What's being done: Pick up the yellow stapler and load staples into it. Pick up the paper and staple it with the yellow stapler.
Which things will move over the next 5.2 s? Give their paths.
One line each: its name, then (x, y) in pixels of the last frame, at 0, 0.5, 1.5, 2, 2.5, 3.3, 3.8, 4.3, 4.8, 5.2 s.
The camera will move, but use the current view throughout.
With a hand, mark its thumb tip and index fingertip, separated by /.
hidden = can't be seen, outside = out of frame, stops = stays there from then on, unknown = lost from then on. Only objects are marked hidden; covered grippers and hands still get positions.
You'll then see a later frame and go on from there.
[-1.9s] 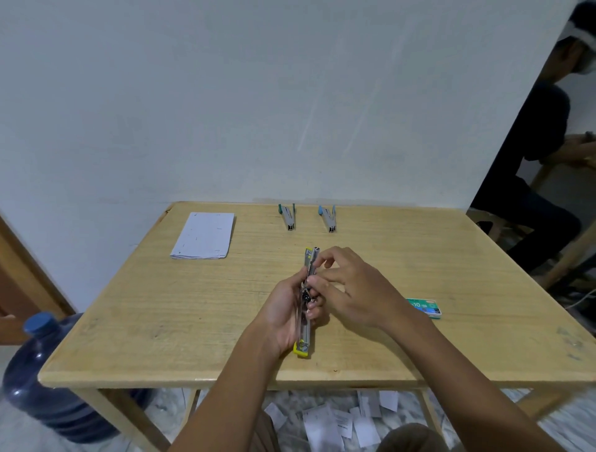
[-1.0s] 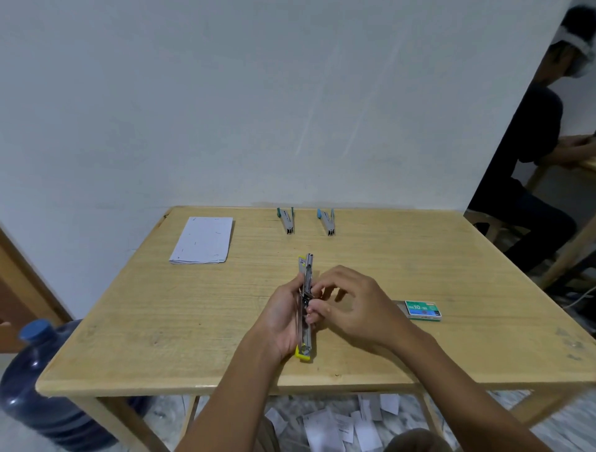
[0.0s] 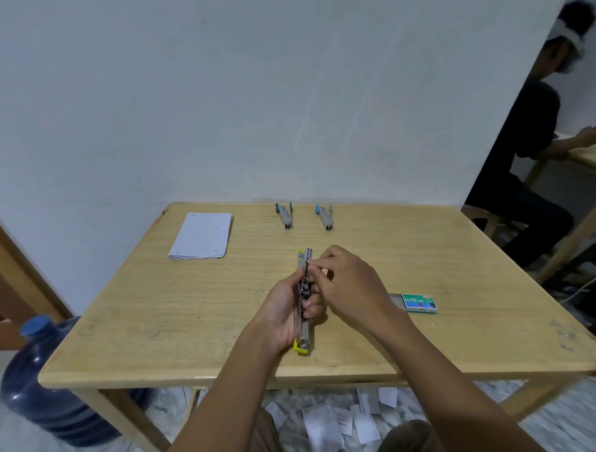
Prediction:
yellow stapler: (304, 300) (306, 301) (322, 276) (316, 262) (297, 240) (301, 229) (340, 248) (368, 259) (385, 260) (372, 265)
white paper: (201, 236) (201, 236) (201, 236) (201, 236) (201, 236) (253, 225) (286, 247) (318, 262) (336, 267) (329, 245)
left hand: (306, 266)/(320, 286) (297, 266)/(321, 278) (319, 267)/(335, 283) (297, 257)/(316, 278) (197, 241)/(172, 243) (235, 224)/(248, 217) (263, 221)/(273, 238) (303, 239)/(300, 253) (312, 262)/(316, 264) (293, 236)/(302, 230)
right hand: (310, 265)/(306, 266) (307, 355)/(301, 314) (321, 239)/(313, 260) (306, 226)/(307, 243) (277, 205)/(279, 227) (272, 220)/(276, 230) (312, 233)/(321, 252) (337, 243)/(343, 260) (353, 243)/(353, 255) (342, 246)/(341, 252)

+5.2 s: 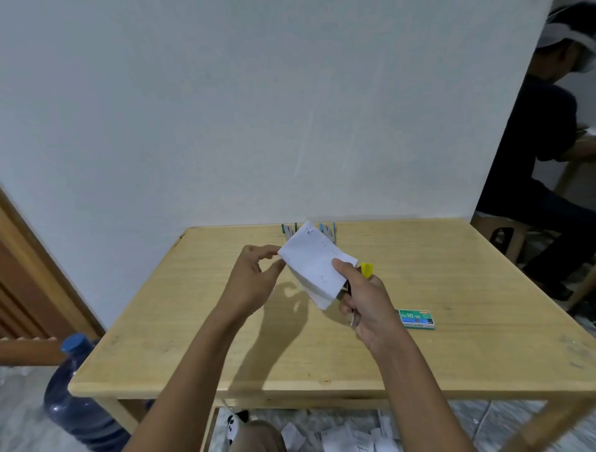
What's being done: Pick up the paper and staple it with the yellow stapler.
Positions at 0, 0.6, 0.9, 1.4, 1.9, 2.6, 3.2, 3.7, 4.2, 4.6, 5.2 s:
yellow stapler: (361, 281) (340, 285) (339, 287) (345, 284) (334, 306) (314, 305) (321, 308) (337, 284) (329, 295) (277, 263) (266, 245)
white paper: (317, 264) (289, 265) (285, 270) (293, 265) (285, 245) (288, 249) (292, 254) (288, 263) (236, 264) (214, 258) (206, 256)
left hand: (286, 256)/(292, 251) (269, 251)/(277, 245) (265, 251)/(272, 246) (285, 262)/(287, 257) (288, 256)/(295, 264) (293, 261)/(299, 279) (294, 263)/(304, 273) (287, 270)/(296, 278) (229, 261)/(222, 266) (230, 271)/(225, 269) (229, 268)/(220, 267)
right hand: (332, 263)/(332, 269) (309, 266)/(312, 274) (308, 270)/(312, 285) (316, 267)/(317, 287) (316, 272)/(319, 290) (299, 268)/(291, 283) (303, 270)/(295, 272) (307, 266)/(307, 277) (311, 299)/(308, 291) (272, 268)/(281, 266) (269, 253)/(270, 252)

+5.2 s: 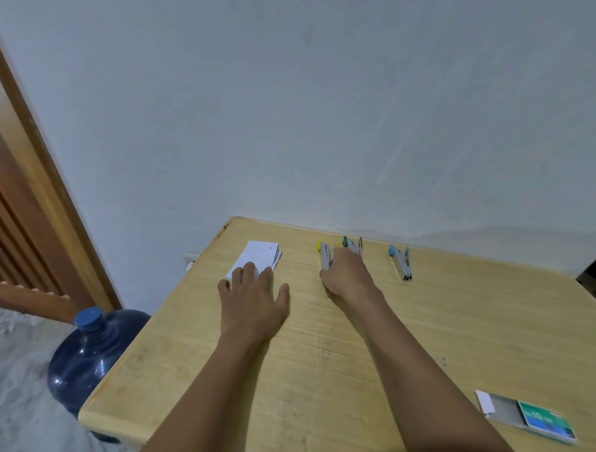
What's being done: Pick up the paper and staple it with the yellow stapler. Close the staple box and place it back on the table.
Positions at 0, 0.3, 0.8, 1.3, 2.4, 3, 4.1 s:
yellow stapler: (325, 258) (325, 246) stops
green and blue staple box: (538, 419) (538, 419) (538, 419) (538, 419) (523, 416) (509, 410) (515, 447)
light blue stapler: (401, 263) (401, 263) (399, 256) (393, 253) (416, 271) stops
left hand: (284, 283)/(270, 276) (285, 284)/(271, 279) (285, 284)/(270, 278) (283, 286)/(269, 279) (485, 416)/(480, 402) (480, 402)/(486, 382) (479, 451)/(488, 438)
right hand: (330, 270)/(332, 269) (320, 257)/(328, 266) (353, 251)/(375, 247) (362, 258)/(373, 253) (534, 424)/(519, 390) (519, 418)/(502, 383) (495, 441)/(496, 412)

